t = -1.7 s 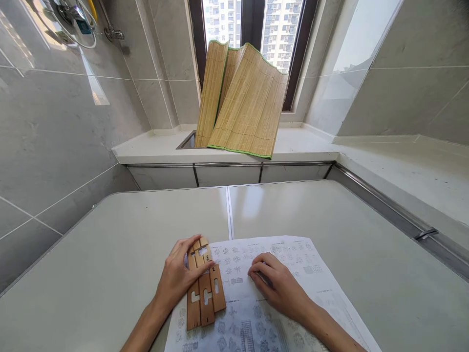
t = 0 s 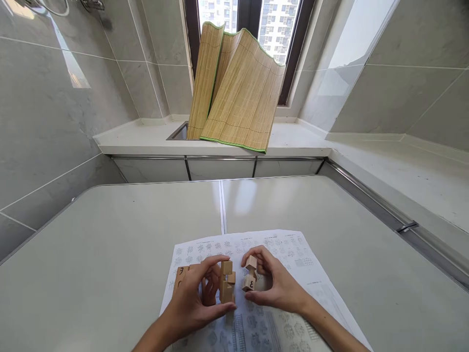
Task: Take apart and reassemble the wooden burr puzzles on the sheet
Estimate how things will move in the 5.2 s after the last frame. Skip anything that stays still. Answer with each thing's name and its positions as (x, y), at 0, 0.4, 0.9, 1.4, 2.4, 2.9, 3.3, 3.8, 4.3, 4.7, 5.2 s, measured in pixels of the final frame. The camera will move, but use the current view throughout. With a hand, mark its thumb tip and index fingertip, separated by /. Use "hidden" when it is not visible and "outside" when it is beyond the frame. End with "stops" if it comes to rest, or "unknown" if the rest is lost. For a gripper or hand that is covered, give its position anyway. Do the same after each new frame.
notched wooden block marked 3: (251, 273) (251, 271) (250, 265) (249, 266) (251, 265) (250, 269) (255, 262) (252, 276) (246, 296) (244, 299) (244, 294)
notched light wooden block: (231, 288) (231, 288) (231, 288) (231, 288) (224, 270) (233, 279) (232, 290) (233, 285) (239, 296) (253, 298) (257, 298)
notched light wooden block: (225, 278) (218, 273) (219, 271) (227, 288) (222, 289) stops
left hand: (234, 306)/(228, 262) (228, 296)/(225, 255) (224, 286)/(221, 253) (221, 303)/(227, 270) (229, 284)/(219, 251) (228, 294)/(227, 262) (238, 318)/(236, 275) (224, 279)/(249, 285) (236, 283)/(260, 319) (242, 288)/(268, 323) (245, 288)/(249, 311)
right hand: (245, 299)/(247, 266) (247, 290)/(242, 261) (247, 282)/(242, 251) (245, 281)/(242, 251) (247, 284)/(242, 249) (246, 290)/(243, 254) (254, 284)/(248, 250) (253, 301)/(243, 260) (247, 333)/(236, 279) (242, 346)/(235, 281) (238, 322)/(241, 280)

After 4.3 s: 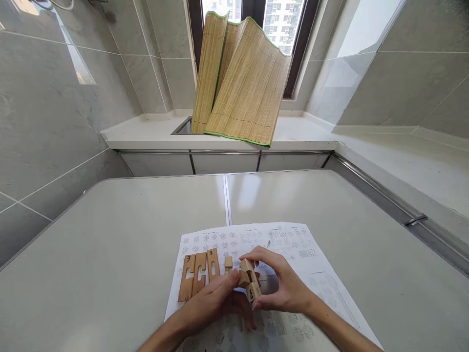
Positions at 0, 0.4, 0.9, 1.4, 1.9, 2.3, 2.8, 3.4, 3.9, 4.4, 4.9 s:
notched wooden block marked 3: (250, 280) (248, 283) (248, 279) (248, 283) (230, 263) (218, 252) (218, 252) (220, 249) (226, 252) (232, 259) (236, 267)
notched light wooden block: (243, 279) (257, 281) (260, 282) (261, 286) (242, 265) (229, 253) (227, 253) (230, 257) (231, 265) (235, 275) (238, 286)
notched light wooden block: (229, 264) (229, 264) (229, 264) (229, 264) (229, 264) (229, 264) (229, 264) (234, 276) (239, 268) (238, 272) (237, 283)
left hand: (240, 267)/(264, 301) (246, 272)/(271, 305) (249, 273)/(253, 295) (254, 279)/(253, 300) (234, 255)/(234, 273) (219, 245)/(222, 259) (218, 245)/(223, 248) (223, 249)/(226, 244) (224, 251)/(229, 246) (230, 257)/(235, 252) (237, 265)/(240, 260)
right hand: (251, 312)/(240, 265) (246, 324)/(239, 267) (242, 305)/(245, 266) (241, 306)/(245, 266) (251, 272)/(245, 254) (244, 290)/(234, 267) (245, 305)/(223, 283) (246, 278)/(240, 262) (249, 266)/(244, 261) (252, 271)/(248, 264) (251, 278)/(243, 270)

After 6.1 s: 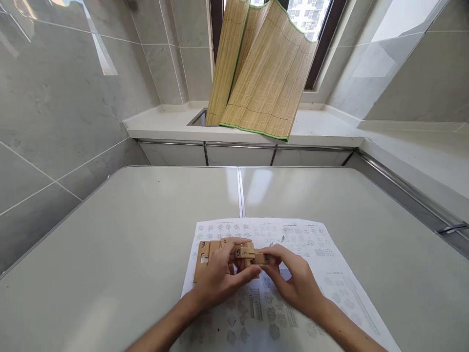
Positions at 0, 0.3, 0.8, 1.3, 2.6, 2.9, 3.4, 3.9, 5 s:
notched wooden block marked 3: (245, 252) (246, 253) (247, 254) (249, 259) (271, 237) (294, 224) (310, 221) stops
notched light wooden block: (248, 263) (252, 270) (252, 272) (252, 275) (267, 248) (288, 224) (306, 219) (313, 227) (313, 227)
notched light wooden block: (259, 258) (260, 256) (261, 260) (260, 263) (279, 235) (300, 222) (316, 222) stops
flat wooden slat with C-shaped cutout: (202, 260) (202, 260) (202, 260) (202, 260) (202, 260) (202, 260) (204, 268) (205, 274) (226, 267)
flat wooden slat with C-shaped cutout: (214, 248) (214, 248) (214, 248) (214, 248) (214, 248) (214, 248) (214, 248) (214, 248) (239, 266)
flat wooden slat with oval slot: (226, 242) (226, 242) (226, 242) (226, 242) (226, 242) (226, 242) (226, 242) (226, 242) (252, 262)
left hand: (260, 268)/(251, 249) (267, 286)/(255, 245) (266, 285)/(255, 247) (263, 287)/(257, 249) (257, 277)/(249, 233) (251, 264)/(248, 239) (226, 236)/(230, 232) (210, 229)/(215, 230) (230, 295)/(238, 246)
right hand: (265, 264)/(259, 257) (266, 261)/(261, 254) (264, 265)/(259, 259) (264, 269)/(258, 261) (281, 234)/(283, 254) (297, 225)/(300, 232) (311, 226)/(316, 230) (305, 223)/(306, 230) (254, 284)/(249, 245)

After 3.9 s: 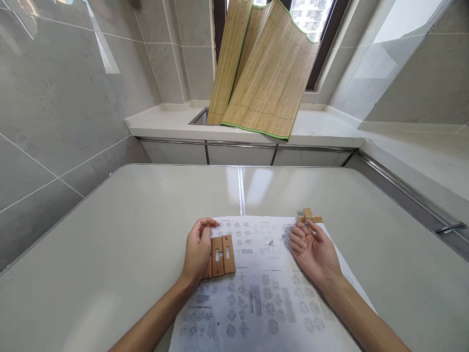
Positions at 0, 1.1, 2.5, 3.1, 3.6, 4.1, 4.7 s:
flat wooden slat with C-shaped cutout: (207, 266) (227, 260) (236, 236) (243, 242) (243, 248) stops
flat wooden slat with C-shaped cutout: (218, 256) (240, 260) (242, 267) stops
flat wooden slat with oval slot: (229, 254) (253, 258) (263, 247) (271, 241) (266, 248) (264, 252) (263, 255)
left hand: (211, 225)/(216, 226) (230, 289)/(238, 242) (236, 232)/(233, 241) (238, 236)/(238, 248) (240, 239)/(238, 252) stops
right hand: (305, 221)/(306, 227) (254, 279)/(250, 241) (258, 269)/(262, 236) (272, 259)/(269, 230) (264, 275)/(267, 228) (262, 278)/(263, 228) (260, 280)/(258, 231)

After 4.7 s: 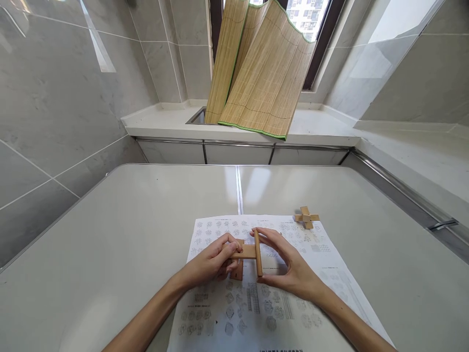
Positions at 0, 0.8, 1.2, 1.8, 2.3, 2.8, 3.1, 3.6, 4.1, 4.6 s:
flat wooden slat with C-shaped cutout: (241, 251) (241, 252) (242, 252) (247, 253) (247, 256) (248, 258) (248, 256) (248, 257) (248, 254) (239, 238)
flat wooden slat with oval slot: (258, 253) (257, 254) (257, 255) (254, 255) (252, 257) (251, 260) (251, 258) (251, 258) (251, 254) (241, 238)
left hand: (239, 242)/(236, 255) (238, 242)/(234, 255) (240, 243)/(236, 257) (243, 245)/(238, 257) (244, 248)/(239, 260) (245, 249)/(242, 261) (245, 249)/(243, 261) (245, 249)/(241, 260) (244, 246)/(239, 258) (234, 232)/(232, 245)
right hand: (257, 279)/(255, 231) (255, 279)/(254, 231) (256, 281)/(252, 232) (253, 279)/(252, 231) (255, 282)/(250, 234) (254, 283)/(249, 235) (254, 281)/(250, 235) (254, 281)/(250, 235) (252, 284)/(255, 227) (248, 289)/(238, 247)

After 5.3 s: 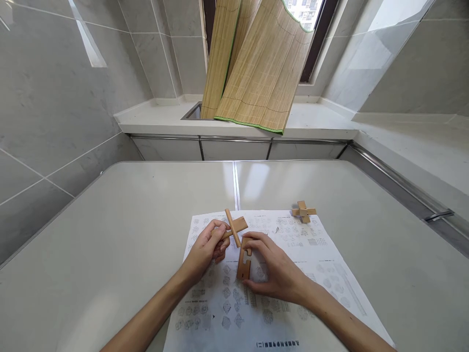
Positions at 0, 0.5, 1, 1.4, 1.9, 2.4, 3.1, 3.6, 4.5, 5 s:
flat wooden slat with C-shaped cutout: (232, 228) (233, 232) (241, 249) (248, 257) (247, 259) (247, 257) (250, 262) (251, 263) (264, 233) (284, 217)
flat wooden slat with C-shaped cutout: (245, 259) (257, 236) (265, 227) (257, 243) (254, 249) (250, 257) (249, 266) (244, 270) (257, 232) (279, 215)
flat wooden slat with oval slot: (233, 228) (234, 233) (246, 249) (251, 260) (251, 266) (255, 249) (255, 253) (252, 255) (264, 232) (284, 216)
left hand: (226, 224)/(225, 236) (229, 228)/(227, 239) (241, 244)/(239, 253) (245, 256)/(245, 263) (244, 259)/(245, 266) (244, 259)/(247, 259) (241, 252)/(241, 261) (246, 270)/(248, 253) (229, 246)/(234, 237) (239, 250)/(245, 254)
right hand: (249, 281)/(242, 252) (256, 249)/(263, 222) (265, 238)/(272, 219) (265, 258)/(264, 226) (261, 266)/(259, 229) (258, 279)/(254, 233) (257, 291)/(249, 240) (254, 299)/(248, 241) (257, 252)/(271, 223) (277, 225)/(291, 209)

